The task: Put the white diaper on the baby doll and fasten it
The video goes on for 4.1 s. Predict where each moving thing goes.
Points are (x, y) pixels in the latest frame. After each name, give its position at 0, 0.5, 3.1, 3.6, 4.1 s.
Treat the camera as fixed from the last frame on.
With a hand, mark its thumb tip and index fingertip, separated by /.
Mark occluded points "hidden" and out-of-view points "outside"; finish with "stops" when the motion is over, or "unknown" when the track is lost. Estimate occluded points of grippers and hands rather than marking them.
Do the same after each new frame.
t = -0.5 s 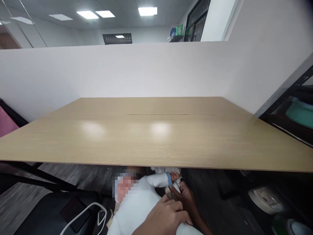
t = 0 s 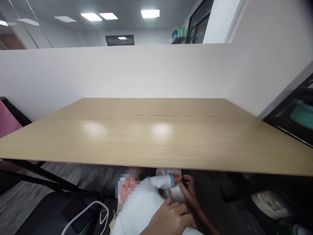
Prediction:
baby doll in white outfit: (147, 210) (146, 210) (163, 133) (159, 116) (159, 113)
left hand: (192, 230)/(189, 223) (193, 229)/(191, 223) (145, 126)/(139, 120) (144, 112)/(139, 108) (140, 113)/(138, 109)
right hand: (180, 177)/(182, 180) (184, 172)/(180, 170) (179, 127)/(180, 126) (173, 114)/(175, 113) (175, 114)/(178, 110)

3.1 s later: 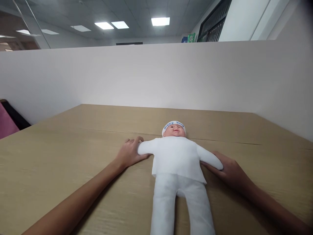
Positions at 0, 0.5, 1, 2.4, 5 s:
baby doll in white outfit: (177, 166) (170, 134) (170, 130) (174, 135) (174, 135)
left hand: (150, 154)/(143, 143) (150, 130)/(144, 123) (145, 130)/(142, 124) (144, 144)/(145, 138) outside
right hand: (205, 163)/(205, 159) (191, 135)/(193, 133) (194, 134)/(197, 128) (221, 166)/(218, 157) outside/(161, 223)

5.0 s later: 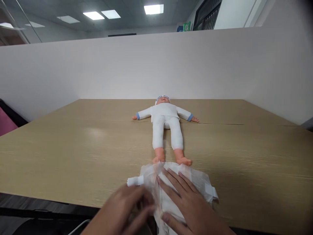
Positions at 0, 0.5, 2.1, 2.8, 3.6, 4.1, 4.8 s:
baby doll in white outfit: (165, 115) (164, 116) (158, 102) (159, 101) (157, 101) (160, 106) (158, 107)
white diaper with orange print: (171, 195) (175, 193) (168, 143) (167, 144) stops
left hand: (154, 207)/(154, 208) (167, 152)/(180, 148) (169, 106)/(173, 96) (170, 107)/(175, 99) (172, 113)/(176, 103) (158, 135)/(163, 128) (144, 146)/(156, 141)
right hand: (163, 217)/(156, 181) (162, 217)/(156, 180) (180, 124)/(181, 119) unknown

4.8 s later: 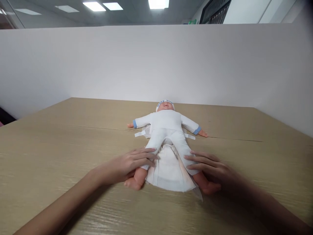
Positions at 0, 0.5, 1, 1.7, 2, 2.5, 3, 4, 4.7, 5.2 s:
white diaper with orange print: (169, 166) (169, 166) (169, 161) (166, 134) (167, 141) (170, 143) (166, 145) (165, 144) (167, 142) (166, 145)
left hand: (142, 171)/(159, 167) (158, 183)/(161, 166) (155, 176)/(157, 170) (160, 113)/(160, 121) (159, 121)/(156, 131) (178, 122)/(177, 124) (188, 141)/(183, 132) (183, 143)/(184, 118) (163, 126)/(164, 119) (144, 141)/(137, 143)
right hand: (200, 177)/(190, 171) (193, 187)/(185, 165) (193, 171)/(182, 166) (177, 122)/(174, 123) (180, 130)/(175, 130) (193, 145)/(198, 147) (193, 146)/(198, 147) (175, 127)/(177, 131) (185, 142)/(177, 128) (157, 129)/(167, 132)

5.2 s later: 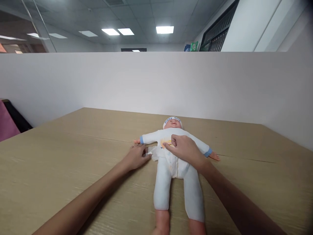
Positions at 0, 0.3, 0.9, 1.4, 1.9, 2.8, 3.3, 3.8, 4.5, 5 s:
left hand: (152, 155)/(145, 156) (158, 139)/(150, 147) (167, 134)/(167, 140) (163, 136)/(162, 139) (173, 190)/(171, 189) (175, 175)/(171, 176) (174, 171)/(163, 160) (177, 171)/(173, 167) (170, 167)/(166, 165) (158, 143)/(154, 133)
right hand: (165, 143)/(176, 147) (166, 145)/(175, 147) (168, 140)/(175, 148) (175, 140)/(176, 138) (189, 187)/(187, 188) (182, 184)/(179, 177) (186, 174)/(192, 167) (185, 176)/(187, 178) (190, 173)/(189, 172) (193, 146)/(195, 136)

